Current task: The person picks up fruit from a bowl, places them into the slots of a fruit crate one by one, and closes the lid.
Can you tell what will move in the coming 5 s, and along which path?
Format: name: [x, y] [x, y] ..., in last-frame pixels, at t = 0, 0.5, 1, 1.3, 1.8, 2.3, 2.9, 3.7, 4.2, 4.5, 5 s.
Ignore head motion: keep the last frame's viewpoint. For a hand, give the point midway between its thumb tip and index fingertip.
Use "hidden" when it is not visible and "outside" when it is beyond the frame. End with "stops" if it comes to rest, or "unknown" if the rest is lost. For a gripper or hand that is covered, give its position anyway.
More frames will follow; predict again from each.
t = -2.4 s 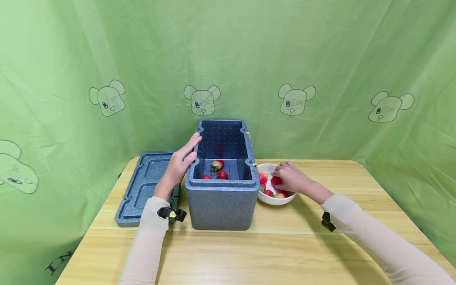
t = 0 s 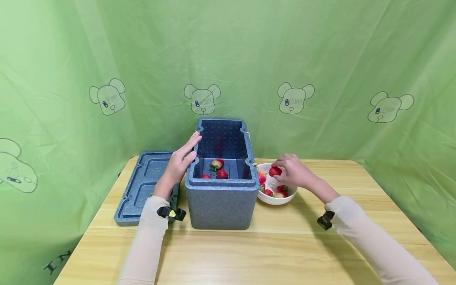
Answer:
red fruit with thin stem: [275, 172] [275, 162] [274, 150] [272, 143] [261, 138] [246, 143] [238, 148] [230, 152] [230, 151] [231, 151] [223, 176]
right hand: [285, 172] [283, 162] [283, 150] [281, 143] [271, 138] [255, 143] [247, 149] [239, 154] [239, 153] stops

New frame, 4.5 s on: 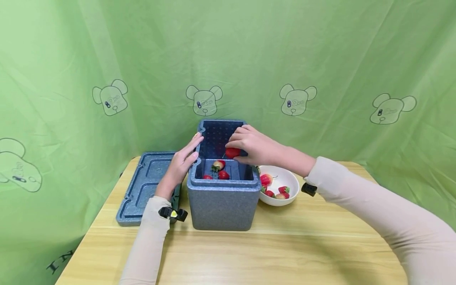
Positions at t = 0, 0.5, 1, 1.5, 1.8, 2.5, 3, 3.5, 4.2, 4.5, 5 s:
red fruit with thin stem: [233, 152] [225, 177] stops
right hand: [241, 153] [241, 151] [247, 148] [262, 145] [272, 146] [279, 163] [278, 173] [277, 177] [277, 178] stops

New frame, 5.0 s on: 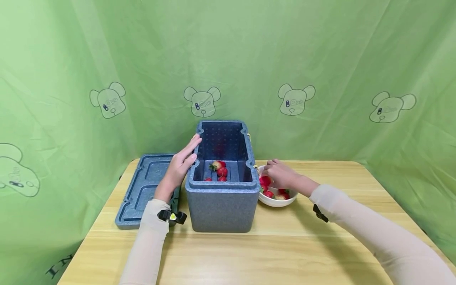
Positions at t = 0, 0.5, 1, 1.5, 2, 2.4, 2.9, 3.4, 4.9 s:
red and yellow fruit with thin stem: [265, 181] [266, 182] [266, 182] [268, 180] [270, 174] [273, 166] [274, 157] [277, 146] [249, 128]
right hand: [276, 181] [278, 181] [279, 182] [282, 180] [282, 175] [285, 166] [286, 157] [289, 148] [261, 131]

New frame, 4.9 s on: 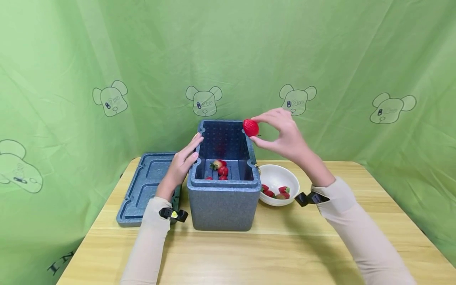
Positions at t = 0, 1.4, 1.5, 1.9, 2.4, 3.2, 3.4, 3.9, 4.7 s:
red and yellow fruit with thin stem: [251, 127] [229, 150] [229, 150] [229, 151] hidden hidden hidden hidden hidden
right hand: [263, 131] [241, 152] [242, 152] [243, 152] [242, 152] [253, 144] [261, 142] [274, 154] [276, 178]

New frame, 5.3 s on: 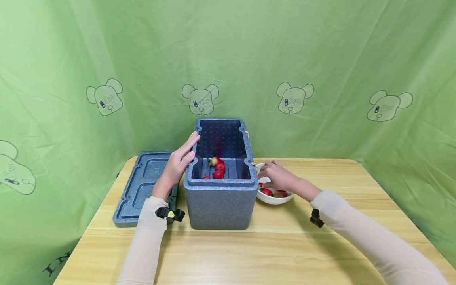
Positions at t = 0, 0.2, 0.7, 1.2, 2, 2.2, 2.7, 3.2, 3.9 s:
small strawberry with green leaves: [261, 186] [261, 186] [261, 184] [263, 182] [267, 180] [268, 176] [270, 164] [269, 149] [252, 131]
right hand: [271, 183] [271, 183] [271, 185] [272, 183] [276, 182] [276, 179] [279, 164] [280, 148] [264, 132]

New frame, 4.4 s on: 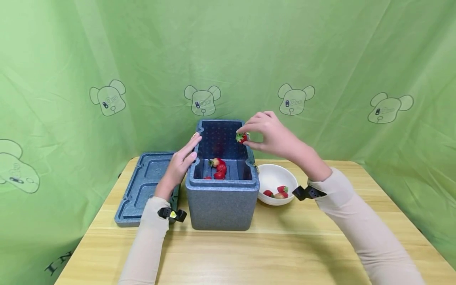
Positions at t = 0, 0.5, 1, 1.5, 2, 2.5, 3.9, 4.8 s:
small strawberry with green leaves: [242, 138] [233, 145] [233, 153] [232, 156] hidden hidden hidden hidden
right hand: [252, 139] [244, 147] [242, 156] [241, 158] [240, 154] [243, 151] [276, 164] [278, 186]

